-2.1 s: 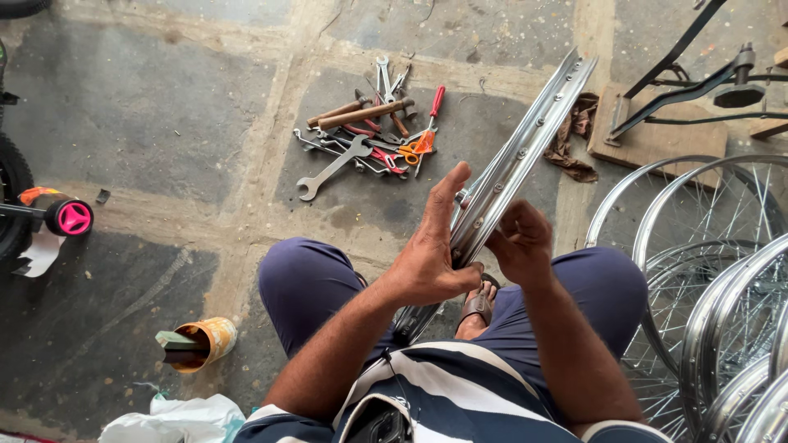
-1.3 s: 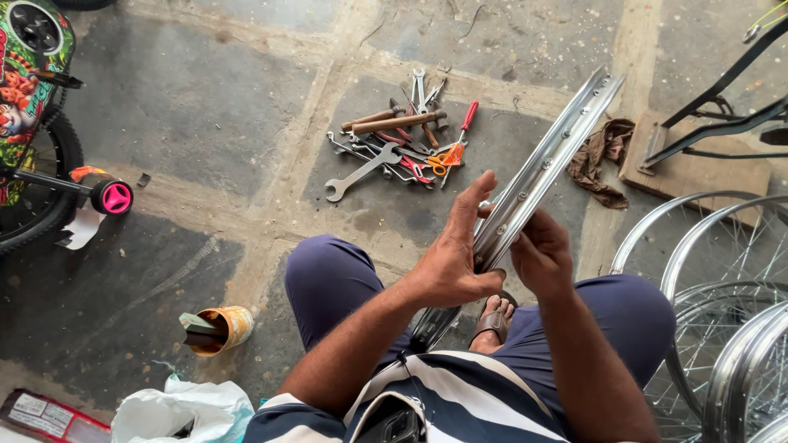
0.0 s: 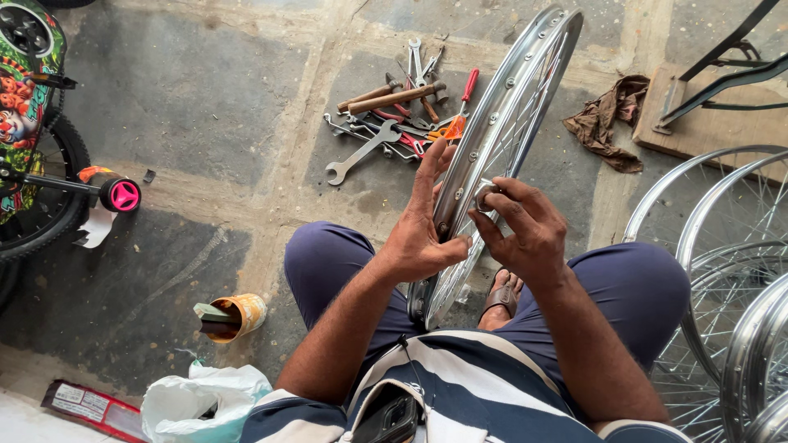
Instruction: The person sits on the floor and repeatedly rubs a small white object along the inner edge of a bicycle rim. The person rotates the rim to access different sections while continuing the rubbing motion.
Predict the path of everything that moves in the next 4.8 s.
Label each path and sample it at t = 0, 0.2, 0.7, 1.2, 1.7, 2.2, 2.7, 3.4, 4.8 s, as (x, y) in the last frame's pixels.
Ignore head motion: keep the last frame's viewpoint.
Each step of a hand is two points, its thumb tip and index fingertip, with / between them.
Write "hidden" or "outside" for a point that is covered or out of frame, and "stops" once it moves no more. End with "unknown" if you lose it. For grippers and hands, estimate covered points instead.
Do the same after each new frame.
silver spoked bicycle wheel rim: (495, 166) (497, 168) (503, 183) (506, 203) (507, 205) (495, 208) (504, 200) (530, 189) (529, 192)
small silvery-white spoke key: (486, 196) (485, 200) (503, 217) (517, 226) (532, 235) (520, 247) (523, 247) (541, 226) (529, 231)
left hand: (458, 247)/(436, 139) (464, 245)/(442, 141) (490, 244)/(468, 142) (476, 209)/(505, 212) (474, 201)/(503, 221) (478, 221)/(500, 218) (477, 225)/(496, 227) (488, 214)/(516, 211) (486, 205)/(505, 214)
right hand: (468, 214)/(486, 198) (471, 216)/(487, 200) (487, 222)/(491, 189) (496, 240)/(505, 208) (487, 235)/(499, 212) (496, 253)/(488, 221) (488, 251)/(496, 224) (495, 225)/(515, 196) (486, 216)/(513, 220)

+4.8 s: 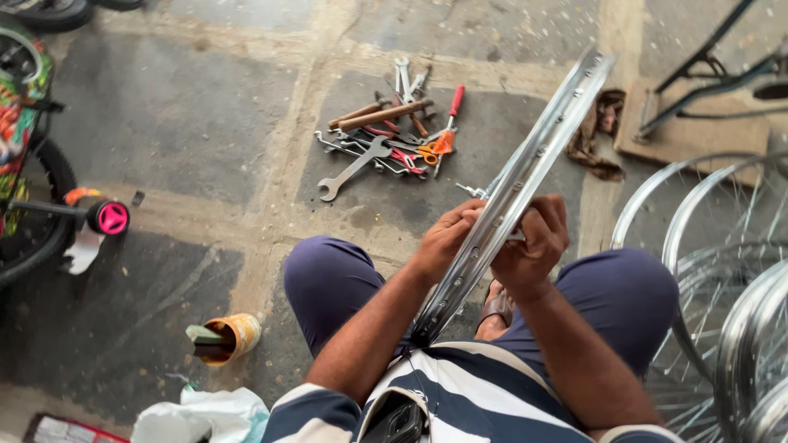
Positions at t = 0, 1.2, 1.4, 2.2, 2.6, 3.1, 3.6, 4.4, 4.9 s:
silver spoked bicycle wheel rim: (515, 197) (504, 198) (496, 194) (504, 196) (485, 205) (482, 197) (484, 192) (483, 193) (486, 187)
small silvery-white spoke key: (516, 234) (512, 239) (502, 234) (505, 235) (501, 221) (497, 206) hidden hidden (505, 215)
left hand: (474, 211)/(493, 219) (481, 209)/(501, 222) (447, 197)/(498, 212) (465, 218)/(478, 204) (498, 194)/(489, 132) (479, 241)/(477, 185) (485, 244)/(470, 192) (493, 256)/(445, 174) (492, 261)/(442, 177)
right hand: (474, 221)/(501, 224) (481, 244)/(475, 205) (456, 224)/(472, 203) (465, 222)/(478, 201) (497, 237)/(495, 224) (492, 205)/(495, 188) (482, 215)/(486, 196) (487, 198)/(495, 180) (481, 188)/(499, 186)

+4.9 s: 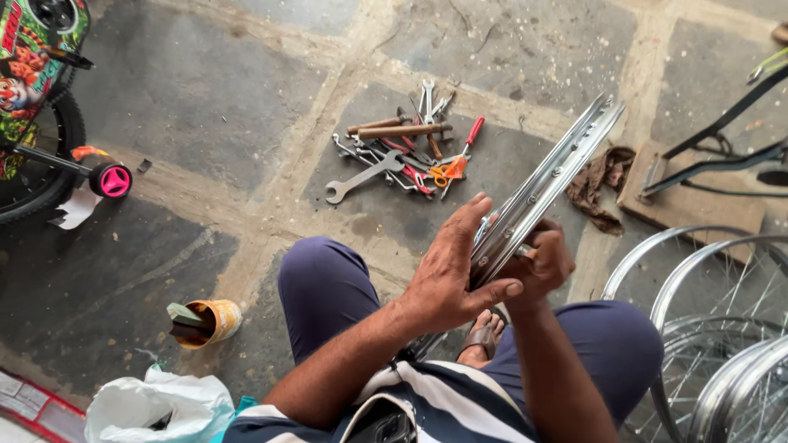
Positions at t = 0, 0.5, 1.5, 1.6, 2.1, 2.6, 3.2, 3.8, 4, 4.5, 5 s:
silver spoked bicycle wheel rim: (515, 221) (526, 223) (524, 229) (524, 229) (528, 216) (531, 224) (521, 225) (502, 229) (508, 217) (512, 207) (523, 212)
left hand: (513, 294)/(478, 204) (517, 298)/(480, 200) (513, 300)/(483, 206) (511, 301)/(477, 207) (511, 296)/(475, 201) (514, 305)/(487, 211) (500, 301)/(488, 216) (528, 242)/(528, 144) (493, 277)/(497, 186) (482, 294)/(466, 200) (499, 309)/(489, 215)
right hand: (506, 221)/(524, 222) (513, 227)/(520, 207) (525, 234)/(510, 221) (491, 237)/(492, 228) (497, 240)/(517, 232) (509, 242)/(528, 223) (497, 256)/(490, 237) (525, 237)/(521, 216) (525, 254)/(533, 238) (491, 225)/(506, 222) (521, 254)/(510, 229)

